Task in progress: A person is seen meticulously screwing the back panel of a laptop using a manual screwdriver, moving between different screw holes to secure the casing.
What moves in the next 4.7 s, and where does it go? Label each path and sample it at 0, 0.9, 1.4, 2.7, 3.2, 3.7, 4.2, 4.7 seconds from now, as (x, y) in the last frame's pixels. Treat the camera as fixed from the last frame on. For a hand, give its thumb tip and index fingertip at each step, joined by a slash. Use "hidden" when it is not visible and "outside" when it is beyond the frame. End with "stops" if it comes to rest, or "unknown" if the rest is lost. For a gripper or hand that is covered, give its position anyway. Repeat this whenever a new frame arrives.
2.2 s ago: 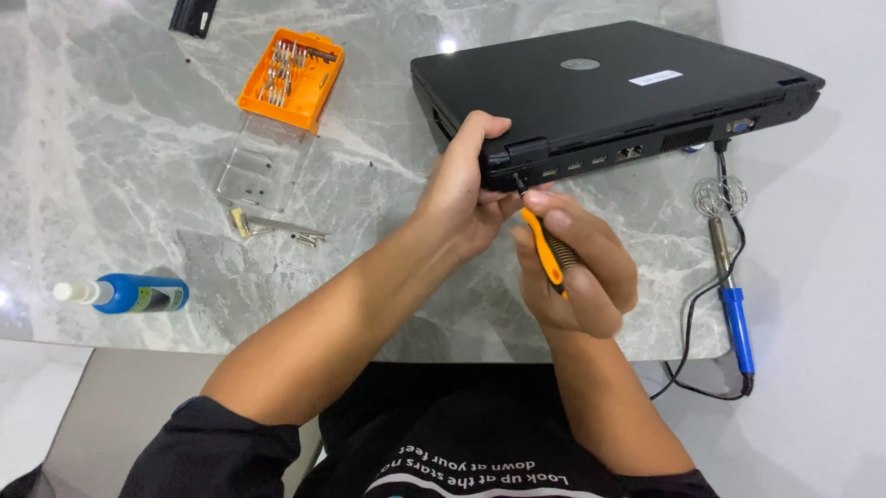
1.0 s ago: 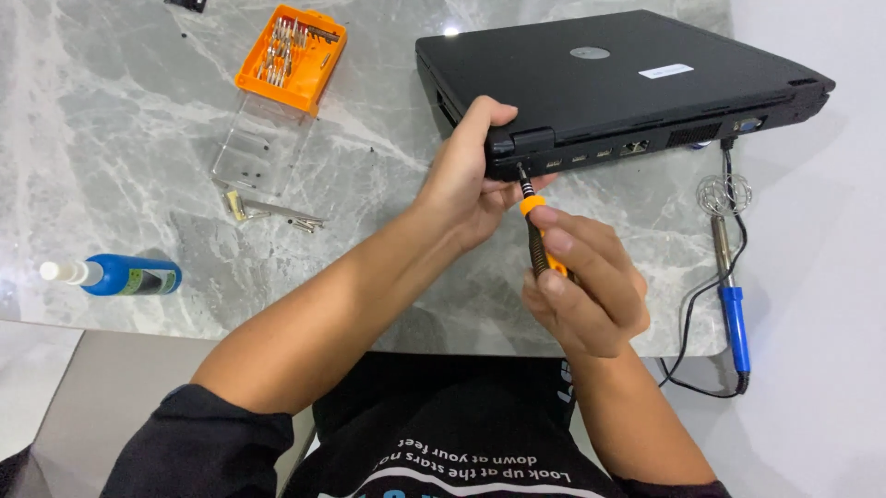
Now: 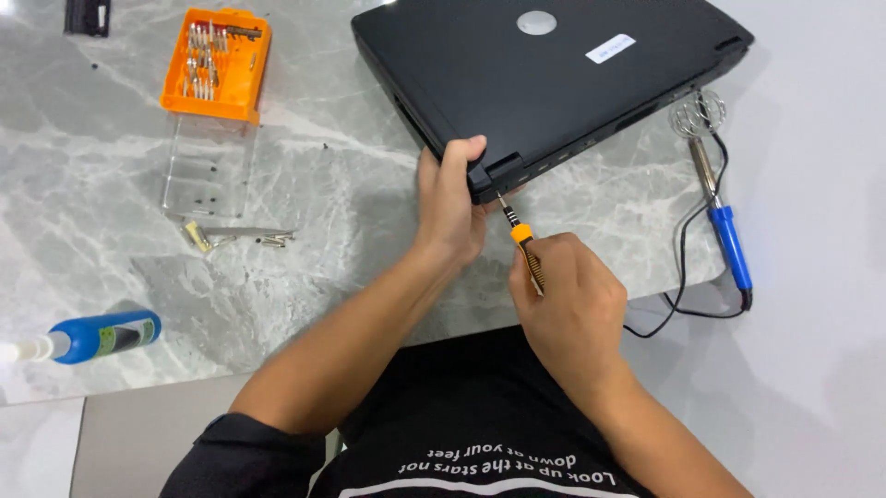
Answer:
black Dell laptop: (547, 62) (528, 75) (530, 77) (524, 73) (526, 71) (524, 66) (524, 60) (528, 56)
orange and black screwdriver: (526, 246) (508, 253) (513, 256) (506, 238) (511, 246) (510, 245) (518, 251) (509, 242)
left hand: (484, 125)/(471, 127) (478, 155)/(457, 144) (484, 159)/(468, 151) (473, 157)/(459, 150) (480, 159)/(463, 155) (483, 158)/(465, 154) (477, 156)/(462, 152) (484, 152)/(470, 152)
right hand: (525, 248)/(534, 254) (502, 259)/(514, 261) (506, 257)/(516, 261) (500, 235)/(499, 230) (493, 235)/(500, 232) (494, 233)/(498, 230) (511, 217)/(486, 223) (486, 243)/(490, 238)

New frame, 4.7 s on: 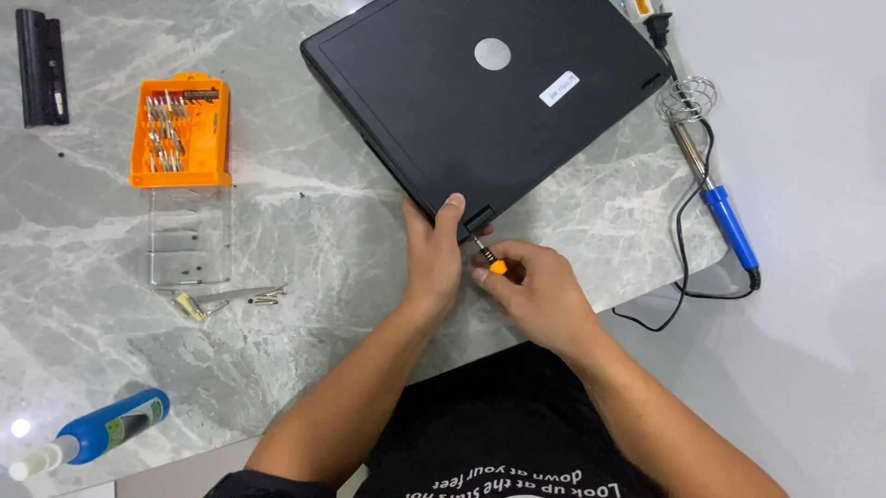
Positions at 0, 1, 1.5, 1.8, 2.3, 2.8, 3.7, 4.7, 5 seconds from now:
orange and black screwdriver: (498, 267) (502, 272) (503, 282) (491, 261) (499, 282) (479, 260) (492, 265) (495, 269) (489, 263)
right hand: (475, 273)/(478, 265) (477, 267)/(496, 256) (487, 252)/(480, 261) (484, 258)/(486, 251) (481, 255)/(477, 258) (480, 263)/(476, 245) (484, 249)/(474, 254) (484, 244)/(475, 259) (469, 266)/(473, 260)

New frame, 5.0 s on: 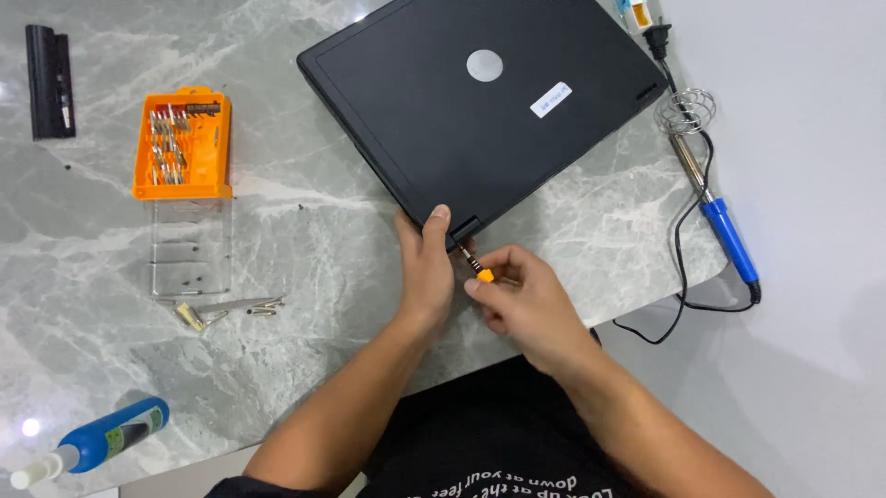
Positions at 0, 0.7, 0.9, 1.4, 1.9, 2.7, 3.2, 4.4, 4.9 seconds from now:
black Dell laptop: (479, 93) (478, 89) (478, 88) (469, 77) (454, 72) stops
orange and black screwdriver: (486, 277) (487, 281) (490, 285) (533, 279) (552, 260) (517, 275) (445, 323) (454, 248) (468, 265)
left hand: (437, 203)/(431, 203) (433, 201)/(430, 204) (435, 200)/(431, 201) (396, 185)/(384, 190) (355, 185)/(330, 169) (396, 246)/(402, 227) (410, 319)/(416, 327) (298, 224)/(296, 212) (329, 221)/(324, 217)
right hand: (465, 279)/(470, 273) (475, 254)/(470, 268) (477, 250)/(467, 267) (522, 250)/(500, 225) (545, 231)/(528, 206) (499, 256)/(484, 242) (440, 326)/(421, 322) (450, 257)/(435, 240) (457, 274)/(437, 249)

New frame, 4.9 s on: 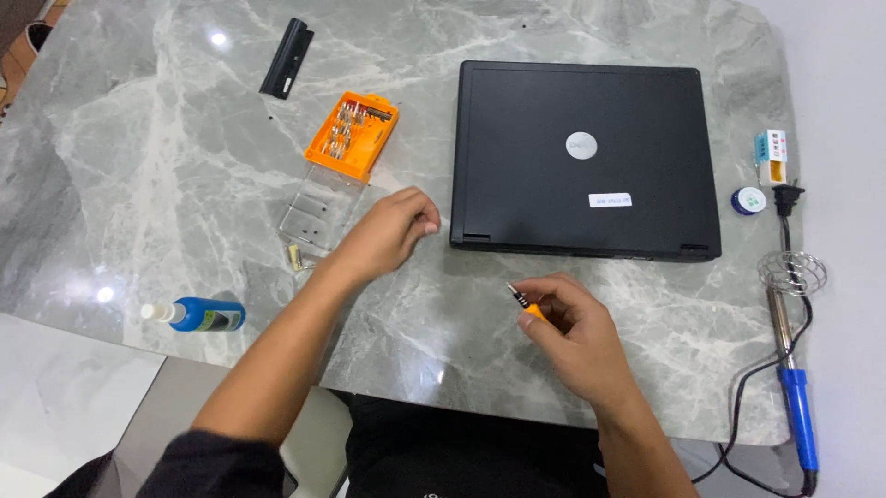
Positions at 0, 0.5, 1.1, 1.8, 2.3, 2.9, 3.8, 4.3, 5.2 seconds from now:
orange and black screwdriver: (536, 314) (512, 325) (503, 321) (519, 317) (672, 334) (724, 321) (747, 330) (728, 347) (579, 300)
left hand: (436, 230)/(434, 227) (457, 313)/(450, 294) (468, 312)/(465, 286) (487, 328)/(477, 281) (557, 294)/(579, 233) (674, 267)/(714, 245) (725, 267)/(696, 262) (722, 268)/(720, 270) (562, 283)/(558, 278)
right hand: (523, 317)/(515, 290) (493, 335)/(485, 310) (512, 321)/(492, 325) (518, 322)/(505, 323) (654, 322)/(672, 309) (708, 312)/(729, 299) (739, 326)/(747, 303) (745, 327)/(727, 293) (571, 297)/(560, 266)

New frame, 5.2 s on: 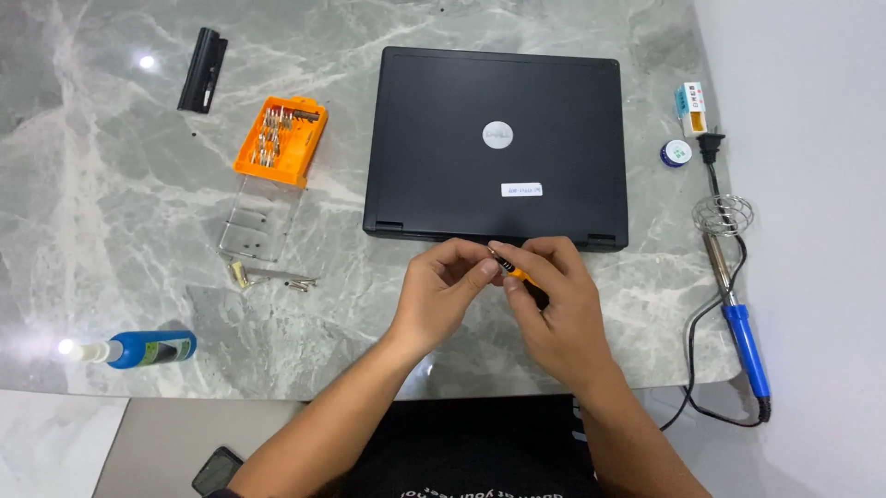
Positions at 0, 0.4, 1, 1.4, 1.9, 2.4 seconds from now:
orange and black screwdriver: (521, 275) (500, 276) (518, 280) stops
left hand: (505, 262)/(502, 258) (481, 252)/(490, 254) (457, 255)/(473, 267) (456, 255)/(468, 270) (466, 259)/(478, 279) (469, 259)/(477, 273)
right hand: (513, 274)/(498, 246) (498, 275)/(479, 247) (504, 281)/(493, 262) (505, 281)/(493, 264) (510, 281)/(497, 272) (510, 285)/(497, 271)

